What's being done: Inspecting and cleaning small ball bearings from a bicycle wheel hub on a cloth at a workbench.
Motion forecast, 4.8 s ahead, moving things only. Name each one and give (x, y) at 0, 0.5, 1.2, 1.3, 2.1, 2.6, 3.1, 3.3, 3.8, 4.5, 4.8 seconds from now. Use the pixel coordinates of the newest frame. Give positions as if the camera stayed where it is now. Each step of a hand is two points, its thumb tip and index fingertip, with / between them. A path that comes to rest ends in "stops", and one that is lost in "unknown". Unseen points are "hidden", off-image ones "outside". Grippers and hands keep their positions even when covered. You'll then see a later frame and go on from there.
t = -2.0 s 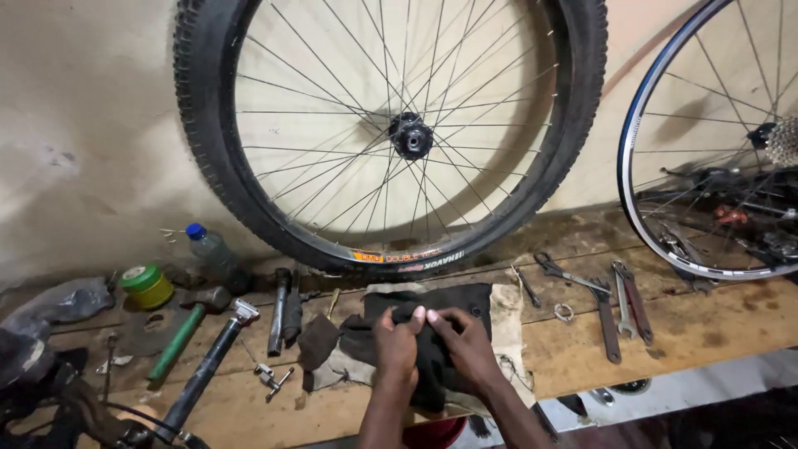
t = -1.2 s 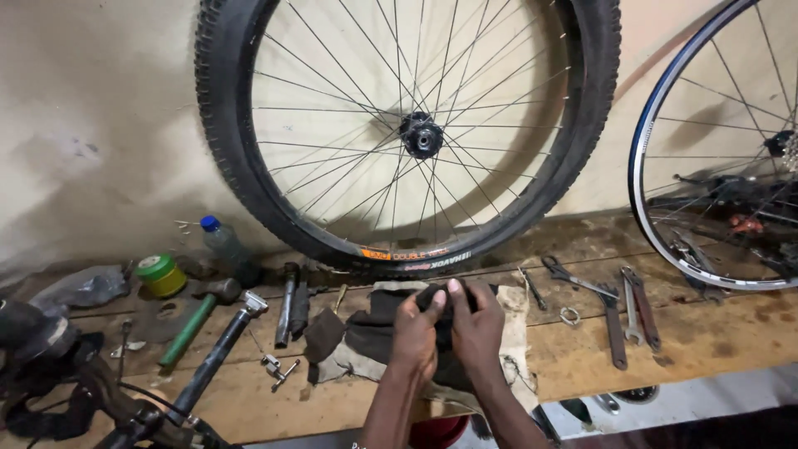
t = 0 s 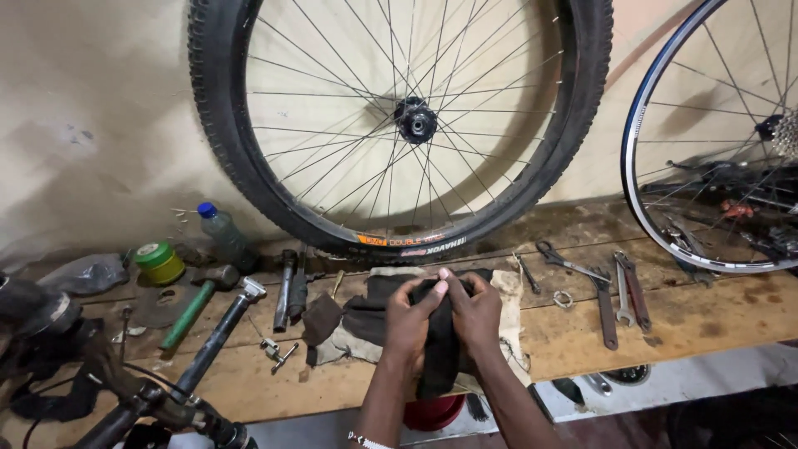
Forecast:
dark wiping rag: (440, 337) (436, 333) (429, 330) (429, 331) (430, 349) (419, 348) (411, 351) (410, 346) (426, 357) (421, 337) (421, 340)
left hand: (446, 284)/(436, 281) (438, 286)/(434, 294) (430, 281)/(421, 280) (425, 281)/(418, 281) (420, 289)/(415, 292) (411, 298)/(414, 292) (422, 300)/(418, 289) (413, 299)/(407, 287) (424, 309)/(417, 296) (413, 292)/(417, 295) (402, 292)/(407, 304)
right hand: (445, 276)/(448, 291) (443, 282)/(451, 283) (440, 284)/(438, 288) (437, 286)/(436, 286) (429, 287)/(436, 293) (415, 300)/(422, 300) (432, 288)/(429, 299) (422, 300)/(419, 296) (434, 288)/(431, 305) (416, 289)/(422, 288) (417, 287)/(426, 300)

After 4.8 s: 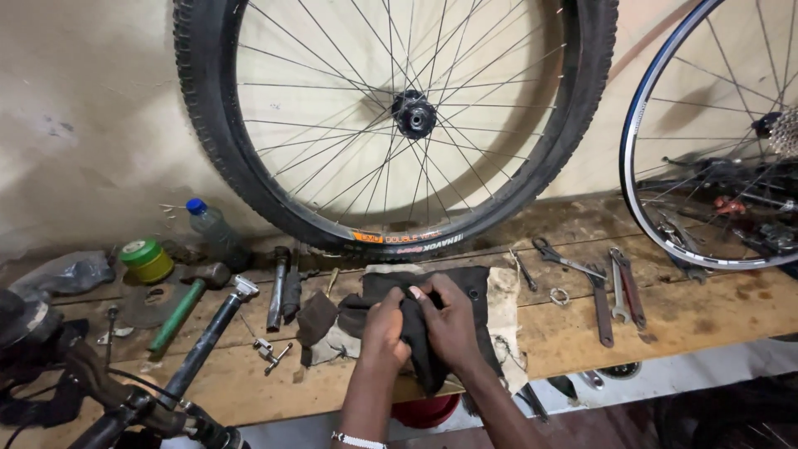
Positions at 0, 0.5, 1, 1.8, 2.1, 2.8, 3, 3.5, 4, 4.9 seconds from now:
dark wiping rag: (420, 342) (418, 320) (417, 324) (424, 333) (425, 337) (428, 341) stops
left hand: (400, 292)/(405, 304) (405, 279)/(408, 274) (412, 283)/(416, 280) (426, 290)/(425, 276) (426, 290)/(422, 279) (415, 290)/(412, 280) (415, 288)/(412, 280) (427, 299)/(428, 284) (427, 295)/(422, 284) (433, 304)/(437, 286)
right hand: (416, 288)/(426, 301) (435, 278)/(426, 279) (428, 280)/(428, 292) (430, 282)/(423, 284) (433, 274)/(424, 280) (414, 295)/(422, 286) (414, 293)/(426, 288) (430, 292)/(431, 298) (441, 281)/(441, 292) (440, 281)/(426, 291)

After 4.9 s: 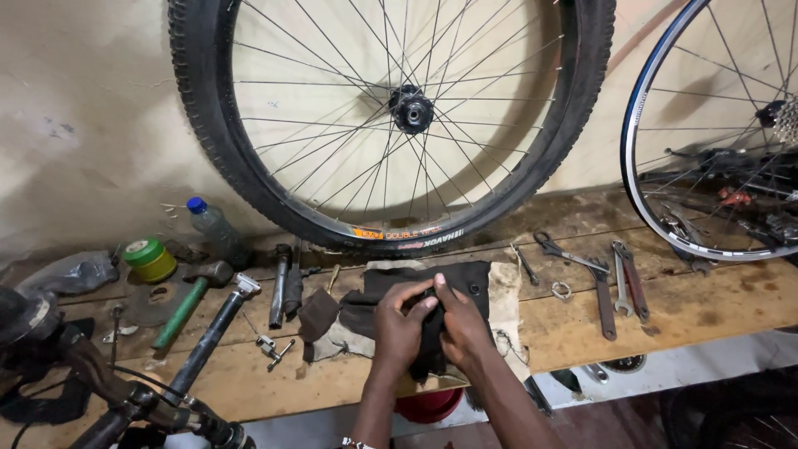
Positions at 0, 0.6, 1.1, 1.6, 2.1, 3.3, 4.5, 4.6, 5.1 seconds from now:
left hand: (431, 299)/(435, 281) (431, 294)/(426, 283) (428, 294)/(429, 287) (435, 300)/(432, 296) (421, 295)/(417, 295) (417, 286)/(415, 285) (421, 301)/(424, 295) (426, 299)/(427, 291) (412, 277)/(411, 272)
right hand: (438, 276)/(424, 286) (431, 275)/(427, 295) (442, 282)/(437, 284) (436, 282)/(450, 314) (433, 293)/(437, 292) (427, 290)/(427, 292) (434, 274)/(423, 284) (439, 270)/(432, 280) (447, 265)/(439, 272)

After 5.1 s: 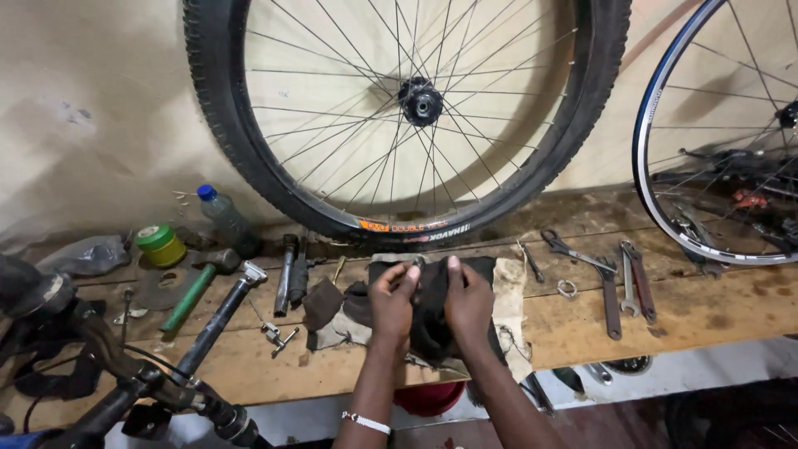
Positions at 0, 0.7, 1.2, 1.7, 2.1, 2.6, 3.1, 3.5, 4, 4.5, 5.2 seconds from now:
dark wiping rag: (430, 318) (433, 321) (434, 325) (433, 328) (429, 326) (432, 328) (431, 332) (431, 330) (433, 330) (432, 333) (421, 331)
small black hub cone nut: (419, 262) (428, 263) (428, 268) (430, 267) (431, 266) (431, 265) (428, 269) (427, 265) (431, 277) (434, 276) hidden
left hand: (417, 270)/(416, 266) (428, 271)/(428, 270) (422, 272)/(423, 269) (425, 268)/(426, 266) (425, 256)/(424, 257) (424, 258)/(422, 256) (425, 263)/(424, 263) (428, 269)/(425, 268) (429, 277)/(424, 278) (428, 273)/(432, 280) (410, 264)/(413, 289)
right hand: (452, 259)/(444, 266) (440, 263)/(443, 253) (432, 269)/(441, 257) (432, 271)/(434, 266) (431, 266)/(431, 259) (430, 265)/(442, 267) (435, 264)/(438, 263) (432, 270)/(432, 264) (434, 273)/(436, 277) (445, 266)/(431, 274) (417, 278)/(416, 270)

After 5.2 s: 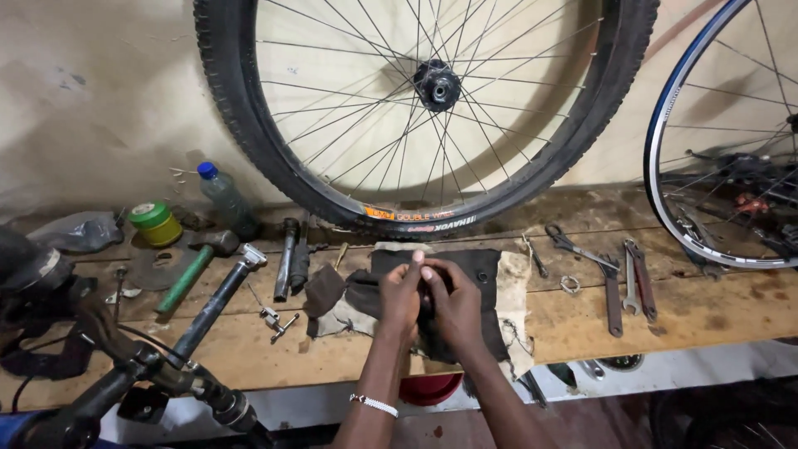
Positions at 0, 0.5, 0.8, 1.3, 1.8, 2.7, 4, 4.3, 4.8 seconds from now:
dark wiping rag: (429, 322) (431, 332) (420, 338) (422, 350) (422, 352) stops
left hand: (419, 253)/(421, 278) (426, 270)/(426, 276) (414, 301)/(389, 284) (410, 335)/(398, 297) (411, 330)/(401, 298) (413, 325)/(402, 303) (408, 322)/(402, 307) (408, 322)/(402, 307) (435, 324)/(394, 299)
right hand: (427, 268)/(426, 259) (475, 265)/(461, 276) (508, 278)/(504, 283) (513, 268)/(511, 277) (499, 262)/(498, 263) (464, 295)/(466, 294) (466, 299)/(473, 294) (468, 287)/(461, 296) (447, 314)/(454, 302)

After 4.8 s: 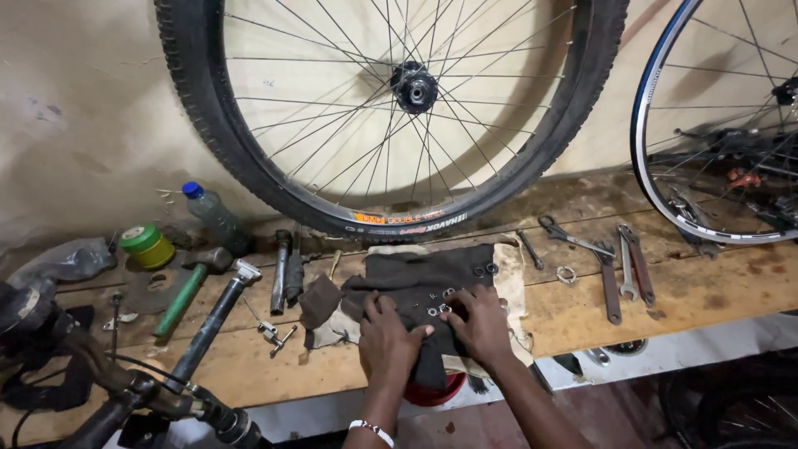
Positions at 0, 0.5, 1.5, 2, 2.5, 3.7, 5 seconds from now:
left hand: (431, 326)/(389, 304) (430, 324)/(392, 306) (430, 323)/(387, 300) (432, 322)/(389, 302) (430, 323)/(393, 309) (431, 323)/(395, 309) (435, 296)/(431, 300)
right hand: (442, 315)/(449, 302) (457, 301)/(459, 295) (465, 320)/(461, 308) (471, 307)/(480, 305) (473, 298)/(472, 296) (495, 289)/(492, 289) (459, 283)/(468, 293)

